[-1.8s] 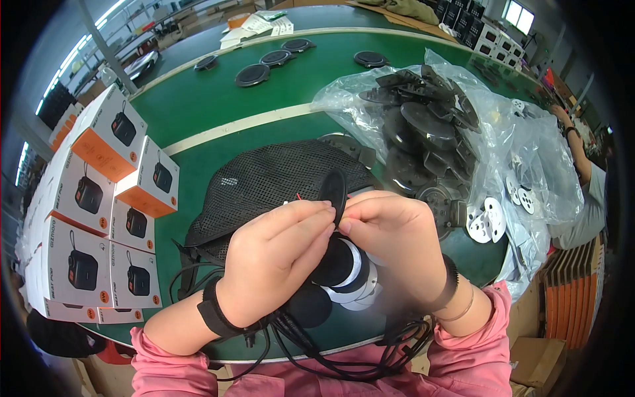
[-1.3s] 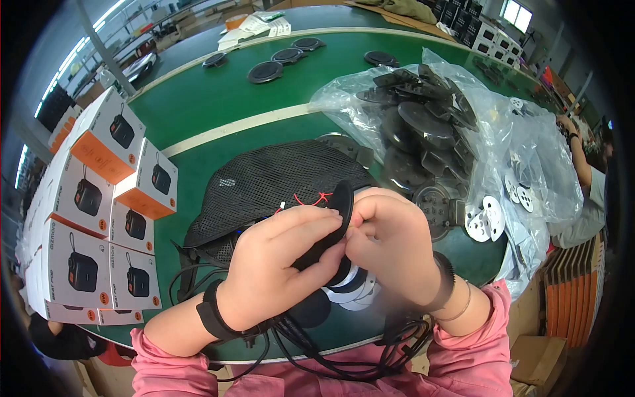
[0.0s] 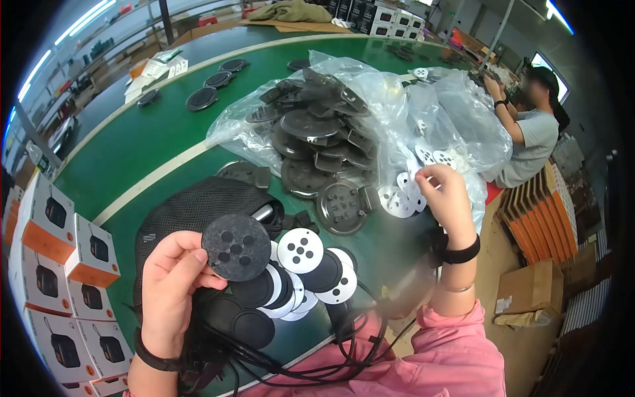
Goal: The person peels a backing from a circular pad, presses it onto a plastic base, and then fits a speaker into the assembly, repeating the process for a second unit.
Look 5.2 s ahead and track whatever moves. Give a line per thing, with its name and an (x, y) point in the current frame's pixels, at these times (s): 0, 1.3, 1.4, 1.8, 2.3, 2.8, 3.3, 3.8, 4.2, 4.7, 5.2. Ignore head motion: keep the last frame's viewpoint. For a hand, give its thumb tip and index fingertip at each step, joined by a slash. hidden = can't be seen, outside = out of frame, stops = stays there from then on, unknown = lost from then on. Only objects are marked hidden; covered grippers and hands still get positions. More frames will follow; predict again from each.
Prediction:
black round adhesive pad: (236, 247) (292, 187) (300, 180) (309, 171) (317, 168) (312, 174) (250, 200) (219, 262) (223, 270) (216, 292) (210, 295)
smoky round plastic base: (241, 177) (270, 166) (272, 167) (257, 170) (254, 175) (229, 134) (193, 228) (210, 251) (212, 246) (208, 262) (214, 282)
left hand: (198, 251)/(208, 243) (279, 186)/(258, 161) (281, 189)/(259, 165) (263, 183)/(248, 175) (251, 184)/(265, 168) (214, 140)/(217, 123) (182, 267)/(155, 203) (187, 272)/(198, 232) (186, 271)/(196, 241) (199, 312)/(192, 261) (208, 313)/(197, 275)
right hand: (421, 181)/(422, 180) (318, 171)/(303, 162) (328, 165)/(313, 156) (338, 159)/(320, 149) (349, 153)/(329, 142) (341, 157)/(319, 143) (268, 171)/(241, 162) (239, 252)/(219, 221) (248, 256)/(239, 236) (261, 284)/(242, 273) (263, 291)/(247, 283)

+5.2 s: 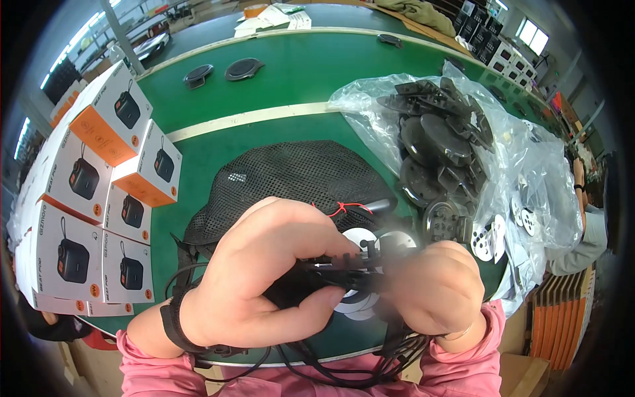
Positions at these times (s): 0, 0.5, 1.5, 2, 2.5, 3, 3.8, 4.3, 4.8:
black round adhesive pad: (332, 281) (332, 279) (331, 266) (327, 268) (321, 264) (323, 263) (340, 266) (295, 109) (281, 65)
smoky round plastic base: (342, 266) (342, 268) (331, 255) (325, 253) (321, 260) (323, 259) (340, 263) (295, 113) (281, 68)
left hand: (318, 299)/(339, 255) (325, 292)/(345, 258) (320, 275)/(323, 251) (314, 250)/(320, 236) (297, 239)/(325, 221) (300, 238)/(331, 219) (295, 234)/(326, 216) (246, 104)/(260, 105) (229, 80)/(227, 84)
right hand: (384, 292)/(390, 282) (383, 292)/(393, 282) (377, 277)/(375, 265) (367, 263)/(367, 247) (364, 250)/(366, 236) (364, 251)/(366, 236) (367, 243)/(386, 196) (408, 203)/(389, 189) (400, 210)/(386, 192)

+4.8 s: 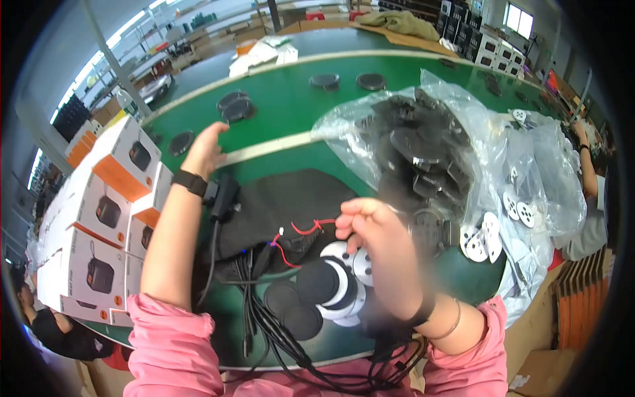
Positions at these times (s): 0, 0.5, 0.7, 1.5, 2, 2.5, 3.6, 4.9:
black round adhesive pad: (317, 282) (320, 281) (314, 280) (312, 223) (314, 230) (311, 230) (309, 234) (329, 258)
left hand: (222, 124)/(222, 126) (319, 306)/(310, 280) (308, 301)/(306, 272) (304, 260)/(308, 242) (309, 266)/(312, 249) (306, 266)/(308, 253) (305, 264)/(308, 249) (288, 251)/(305, 255)
right hand: (357, 221)/(345, 207) (365, 212)/(350, 203) (361, 215)/(347, 206) (325, 255)/(321, 242) (329, 257)/(325, 250) (326, 260)/(324, 254) (325, 266)/(323, 255) (512, 243)/(512, 232)

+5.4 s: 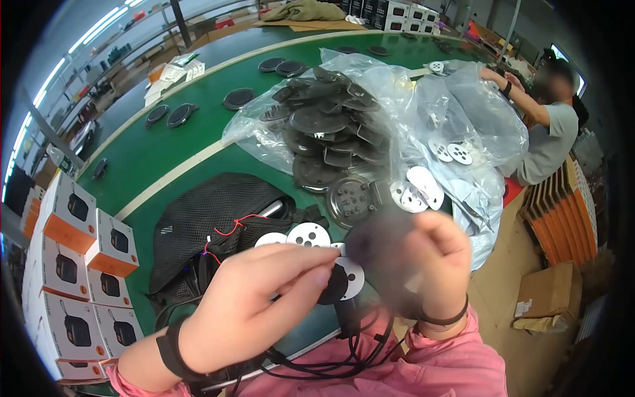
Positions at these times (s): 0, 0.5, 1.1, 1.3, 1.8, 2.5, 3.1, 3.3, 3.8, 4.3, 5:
black round adhesive pad: (382, 241) (421, 217) (317, 225) (208, 230) (195, 249) (232, 296) (218, 282) (214, 270) (201, 286) (194, 290) (193, 290)
smoky round plastic base: (351, 201) (362, 202) (233, 260) (218, 311) (207, 310) (209, 291) (200, 244) (202, 246) (194, 262) (204, 279) (202, 283)
left hand: (309, 275)/(323, 258) (338, 210)/(353, 202) (191, 210)/(214, 215) (186, 241)/(215, 255) (184, 258)/(202, 259) (201, 270)/(206, 240) (178, 252)/(186, 232) (174, 256)/(189, 230) (203, 318)/(186, 254) (210, 310)/(185, 270) (208, 308)/(185, 278)
right hand: (404, 243)/(403, 218) (447, 208)/(434, 201) (365, 203)/(343, 200) (249, 234)/(235, 213) (221, 238)/(215, 205) (244, 273)/(231, 277) (253, 262)/(239, 243) (253, 265)/(240, 242) (256, 269)/(235, 262) (261, 279)/(237, 267) (261, 278)/(237, 265)

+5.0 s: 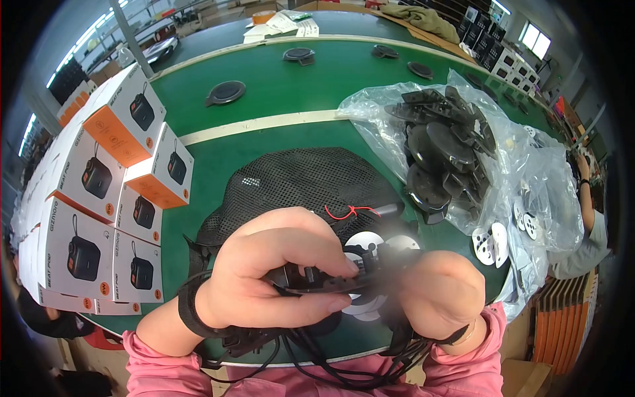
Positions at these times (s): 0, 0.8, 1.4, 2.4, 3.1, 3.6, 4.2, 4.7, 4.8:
black round adhesive pad: (332, 289) (347, 258) (342, 252) (322, 144) (314, 62) stops
smoky round plastic base: (332, 278) (347, 243) (340, 249) (321, 149) (314, 65) stops
smoky round plastic base: hidden hidden hidden hidden hidden hidden (448, 143) (396, 147) (382, 151)
left hand: (334, 311)/(336, 275) (330, 252)/(330, 227) unknown
right hand: (396, 289)/(398, 274) (380, 266)/(383, 246) (378, 253)/(387, 227) (395, 253)/(399, 205) (382, 249)/(381, 220) (418, 211)/(423, 184) (479, 104)/(480, 114) (440, 150)/(447, 129) (427, 160)/(437, 132)

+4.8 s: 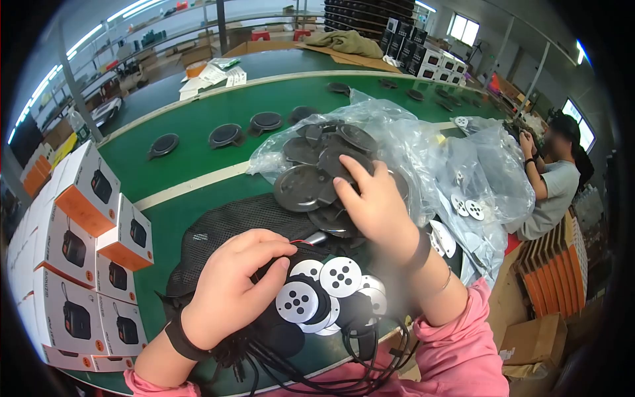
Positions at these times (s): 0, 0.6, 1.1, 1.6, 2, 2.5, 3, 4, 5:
black round adhesive pad: (297, 302) (297, 302) (297, 302) (297, 302) (294, 302) (275, 291) (283, 293) (292, 275) (290, 281)
white round backing paper: (297, 302) (297, 302) (297, 302) (297, 302) (294, 302) hidden hidden (298, 276) (304, 278)
smoky round plastic base: (345, 167) (330, 186) (325, 163) (330, 190) stops
smoky round plastic base: (303, 188) (281, 217) stops
left hand: (279, 266)/(289, 252) (267, 246)/(270, 229) (263, 242)/(270, 220) (275, 268)/(280, 261) (295, 321)/(295, 292) (259, 282)/(267, 273) (274, 281)/(283, 269) (287, 301)/(297, 256) (281, 296)/(290, 271)
right hand: (341, 187)/(347, 159) (340, 205)/(349, 173) (370, 180)/(364, 154) (372, 196)/(364, 186) (328, 267)/(308, 249) (301, 284)/(293, 281) (304, 291)/(300, 288) (304, 281)/(302, 276) (310, 285)/(306, 280)

